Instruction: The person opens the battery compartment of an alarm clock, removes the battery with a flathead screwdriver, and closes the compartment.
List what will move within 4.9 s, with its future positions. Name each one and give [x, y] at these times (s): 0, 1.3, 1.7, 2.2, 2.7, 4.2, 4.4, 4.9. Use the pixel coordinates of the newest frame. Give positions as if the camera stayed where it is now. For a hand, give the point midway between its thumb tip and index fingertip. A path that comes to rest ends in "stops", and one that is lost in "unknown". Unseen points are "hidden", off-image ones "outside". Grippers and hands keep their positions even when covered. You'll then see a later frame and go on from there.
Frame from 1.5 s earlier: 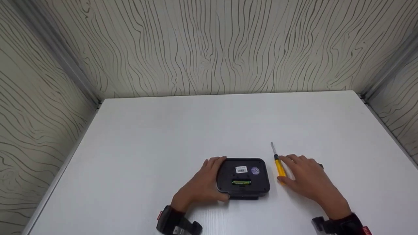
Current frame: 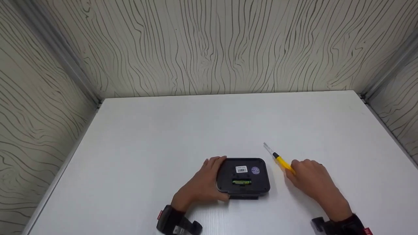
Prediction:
yellow-handled flathead screwdriver: [281, 161] [284, 156] [284, 160] [274, 170] [270, 175] [256, 177] [257, 177] [260, 175]
right hand: [295, 178] [300, 167] [298, 169] [286, 177] [280, 182] [263, 182] [263, 183] [268, 179]

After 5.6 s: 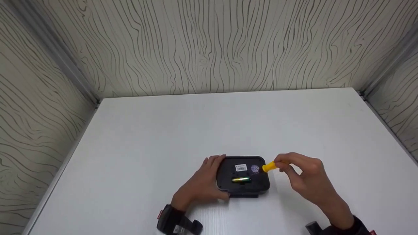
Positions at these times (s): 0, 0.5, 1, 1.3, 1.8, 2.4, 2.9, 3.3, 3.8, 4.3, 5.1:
yellow-handled flathead screwdriver: [269, 167] [272, 161] [276, 157] [277, 154] [281, 152] [291, 151] [295, 155] [294, 160] [290, 166] [289, 169] [287, 172]
right hand: [281, 170] [285, 169] [291, 171] [294, 171] [297, 168] [305, 161] [307, 170] [302, 176] [298, 181] stops

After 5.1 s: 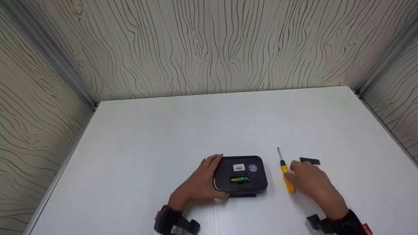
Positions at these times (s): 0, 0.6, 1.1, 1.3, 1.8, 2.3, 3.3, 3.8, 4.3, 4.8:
left hand: [231, 178] [245, 180] [254, 190] [255, 192] [255, 193] [250, 189] [246, 186] [245, 185] [241, 181] [236, 180]
right hand: [294, 180] [293, 154] [296, 151] stops

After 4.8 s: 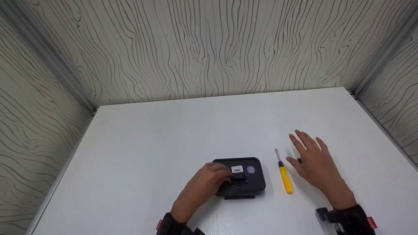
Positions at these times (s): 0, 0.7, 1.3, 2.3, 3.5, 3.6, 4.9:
green and gold battery: hidden [227, 179] [224, 176] [204, 166] [182, 166] [179, 165] [171, 168]
left hand: [234, 182] [229, 184] [225, 182] [203, 173] [183, 172] [180, 172] [173, 175]

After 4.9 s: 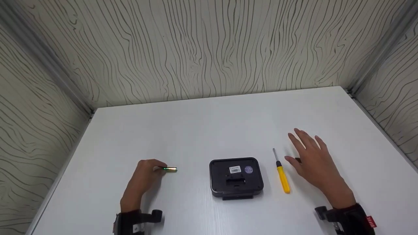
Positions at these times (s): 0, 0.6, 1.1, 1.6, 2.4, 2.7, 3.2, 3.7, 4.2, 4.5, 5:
left hand: [171, 176] [172, 177] [171, 177] [174, 174] [187, 165] [193, 164] [204, 165] [220, 172] [231, 180] stops

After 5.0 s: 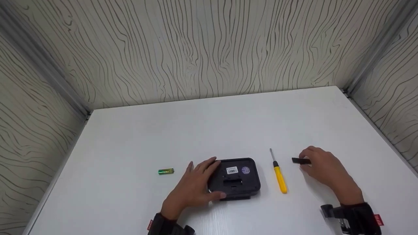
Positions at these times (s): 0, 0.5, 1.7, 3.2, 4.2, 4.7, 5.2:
black plastic battery cover: [301, 161] [300, 162] [297, 159] [249, 174] [233, 182] stops
right hand: [306, 169] [306, 173] [306, 170] [262, 181] [244, 190] stops

